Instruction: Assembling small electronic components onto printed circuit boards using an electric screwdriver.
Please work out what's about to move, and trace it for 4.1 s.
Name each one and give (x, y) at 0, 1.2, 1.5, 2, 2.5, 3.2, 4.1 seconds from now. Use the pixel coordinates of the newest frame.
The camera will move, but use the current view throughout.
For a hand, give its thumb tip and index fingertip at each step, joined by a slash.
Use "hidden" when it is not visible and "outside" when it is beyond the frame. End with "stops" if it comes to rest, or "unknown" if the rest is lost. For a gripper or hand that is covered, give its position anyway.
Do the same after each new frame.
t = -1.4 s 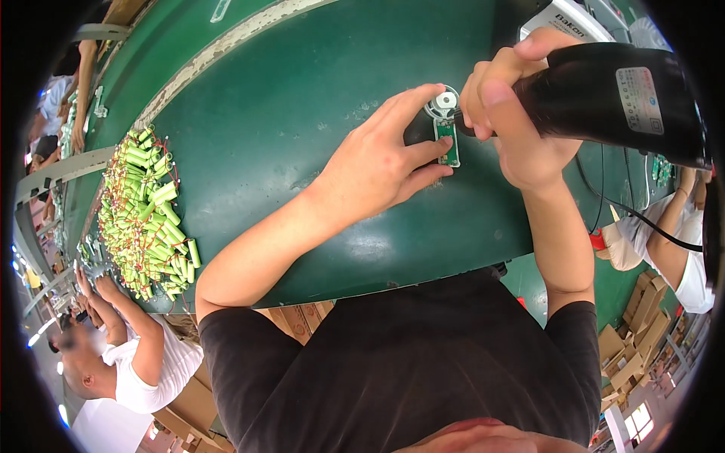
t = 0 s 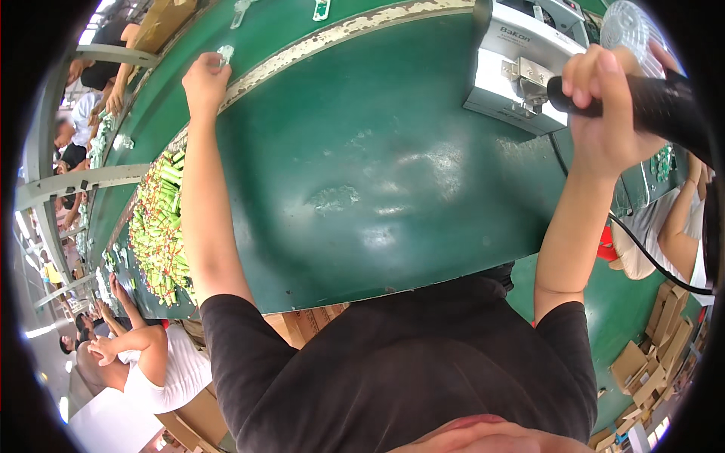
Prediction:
black electric screwdriver: (640, 108) (528, 100) (520, 101) (538, 84) (510, 69) (512, 72) (506, 79)
clear housing with circuit board: (223, 58) (436, 147) (435, 148) (413, 124) hidden hidden hidden
left hand: (226, 65)/(219, 57) (434, 189)/(435, 171) (433, 187)/(437, 168) (417, 159)/(411, 139) unknown

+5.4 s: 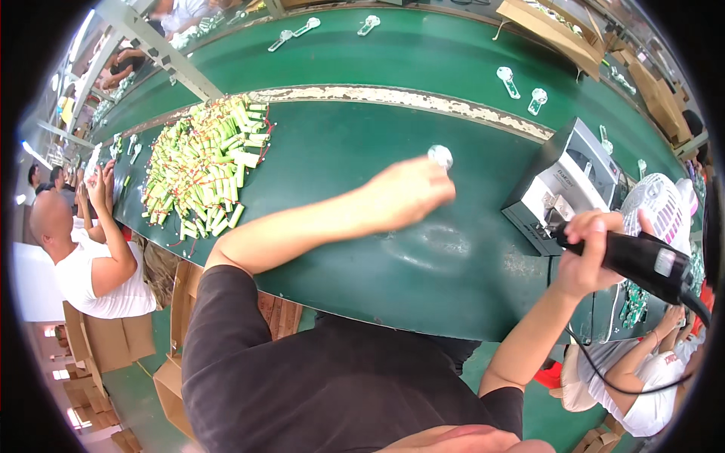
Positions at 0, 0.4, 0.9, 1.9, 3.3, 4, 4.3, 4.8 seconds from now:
black electric screwdriver: (632, 257) (619, 215) (569, 221) (548, 207) (609, 216) (563, 212) (555, 212) (568, 214)
clear housing with circuit board: (439, 163) (470, 210) (466, 229) (459, 215) hidden hidden hidden hidden
clear housing with circuit board: (507, 82) (507, 82) (507, 82) (507, 82) (471, 219) (474, 222) (472, 223) (475, 181)
left hand: (438, 202)/(441, 199) (446, 234)/(462, 219) (447, 254)/(459, 238) (445, 234)/(452, 218) (456, 253)/(465, 238) (455, 255)/(467, 241) (456, 254)/(466, 239) (463, 206)/(469, 188)
right hand: (600, 218)/(642, 207) (583, 198)/(611, 168) (521, 205)/(560, 171) (488, 202)/(519, 170) (580, 196)/(609, 164) (507, 197)/(538, 168) (490, 201)/(517, 174) (512, 197)/(543, 174)

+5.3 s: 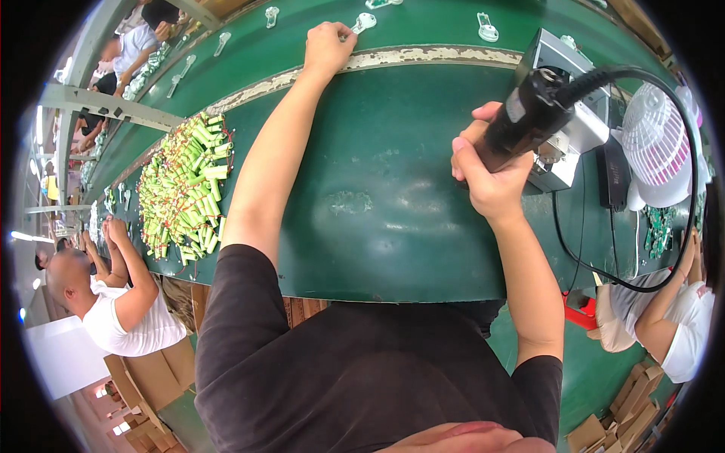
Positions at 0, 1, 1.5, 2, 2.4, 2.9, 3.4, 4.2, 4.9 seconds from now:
black electric screwdriver: (521, 120) (562, 147) (551, 144) (536, 154) (561, 165) (501, 124) (520, 118) (606, 141) (554, 133)
clear housing with circuit board: (360, 25) (434, 166) (433, 170) (428, 169) (401, 149) (311, 17) stops
clear housing with circuit board: (487, 27) (487, 27) (487, 27) (487, 27) (487, 27) (487, 27) (401, 18) (456, 172) (455, 177)
left hand: (356, 36)/(350, 31) (449, 206)/(449, 190) (449, 209)/(450, 196) (454, 207)/(451, 195) (428, 163)/(425, 159) (400, 47)/(392, 27) (412, 29)/(401, 16) (442, 193)/(456, 186) (452, 204)/(458, 190)
right hand: (458, 141)/(472, 114) (509, 136)/(539, 88) (492, 140)/(519, 97) (468, 157)/(491, 115) (491, 155)/(524, 110) (447, 150)/(462, 110) (461, 143)/(482, 101) (559, 120)/(586, 77) (488, 130)/(516, 91)

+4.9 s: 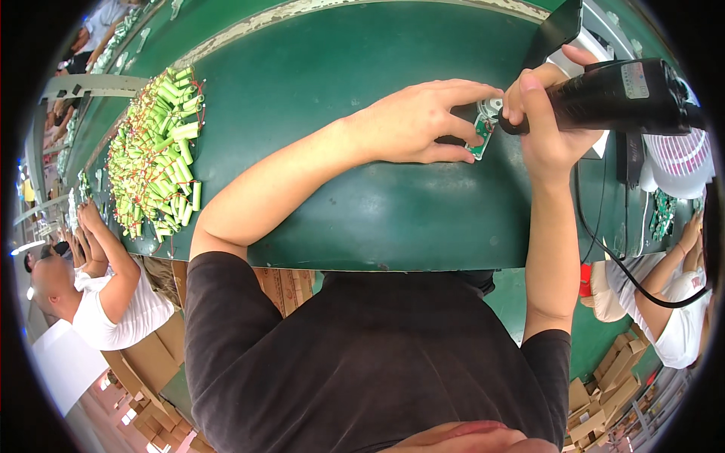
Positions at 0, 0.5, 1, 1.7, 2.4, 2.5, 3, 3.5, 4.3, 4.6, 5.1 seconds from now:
black electric screwdriver: (600, 100) (579, 91) (533, 62) (664, 154) (626, 136) (610, 129) (598, 127) (592, 131) (600, 107) (581, 92) (549, 83)
clear housing with circuit board: (484, 129) (484, 126) outside outside stops
clear housing with circuit board: outside outside outside (466, 13) (483, 120) (481, 123) (480, 125) (483, 128) (441, 28) outside outside
left hand: (465, 159)/(473, 143) (468, 160)/(471, 139) outside (466, 34)/(467, 6) (468, 160)/(476, 144) (467, 164)/(475, 148) (469, 167)/(476, 149) (471, 169)/(478, 151) (446, 58)/(445, 36) (408, 1)/outside (414, 18)/(417, 13)
right hand: (523, 79)/(560, 43) (501, 81)/(532, 45) (463, 92)/(505, 47) (613, 100)/(656, 81) (592, 103)/(632, 64) (562, 103)/(616, 62) (534, 92)/(593, 60) (531, 99)/(562, 72) (514, 90)/(559, 55) (490, 93)/(531, 54) (478, 96)/(511, 54)

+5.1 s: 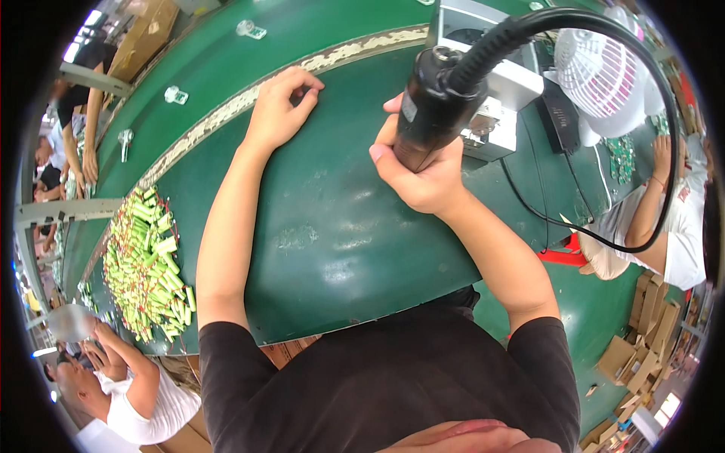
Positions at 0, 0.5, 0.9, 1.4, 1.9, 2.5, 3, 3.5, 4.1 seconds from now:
black electric screwdriver: (433, 111) (435, 112) (444, 118) (471, 125) (470, 119) (475, 122) (452, 112) (454, 116) (463, 108)
left hand: (316, 92)/(318, 86) (316, 93)/(319, 88) (318, 86)/(320, 84) (170, 249)/(320, 183) (211, 386)/(330, 370) outside outside outside (152, 304)/(171, 277)
right hand: (376, 155)/(388, 104) (378, 155)/(385, 120) (378, 155)/(385, 134) (395, 153)/(408, 117) (393, 153)/(407, 120) (409, 141)/(418, 107) (383, 154)/(392, 124) (385, 152)/(395, 124) (394, 144)/(406, 112)

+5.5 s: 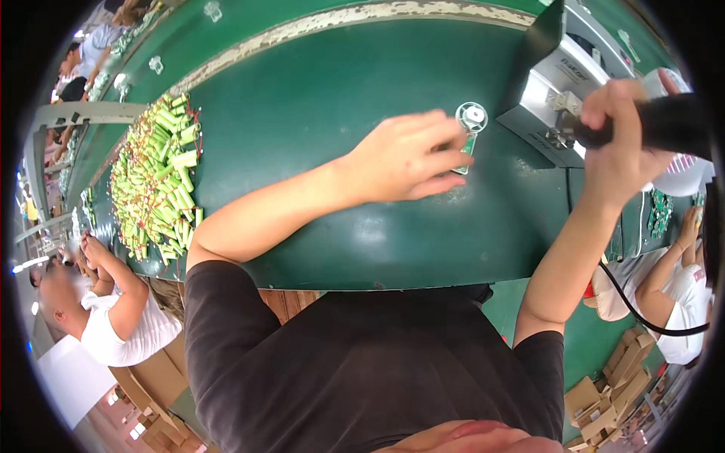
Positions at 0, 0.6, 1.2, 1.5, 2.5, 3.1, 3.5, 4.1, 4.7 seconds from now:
black electric screwdriver: (657, 125) (591, 133) (581, 119) (576, 104) (658, 130) (600, 129) (590, 131) (586, 123) (561, 102)
clear housing with circuit board: (467, 136) (472, 151) (464, 152) (382, 36) hidden hidden hidden hidden hidden
left hand: (449, 182)/(461, 163) (456, 183)/(472, 162) (453, 181)/(463, 156) (388, 58)/(383, 29) (457, 176)/(466, 158) (456, 178)/(469, 153) (458, 177)/(469, 153) (457, 176)/(463, 150) (381, 17)/(383, 1)
right hand: (614, 84)/(644, 69) (536, 118)/(588, 70) (502, 106)/(544, 53) (494, 106)/(528, 61) (624, 97)/(651, 78) (541, 108)/(587, 60) (530, 110)/(580, 66) (498, 108)/(540, 63) (479, 108)/(509, 66)

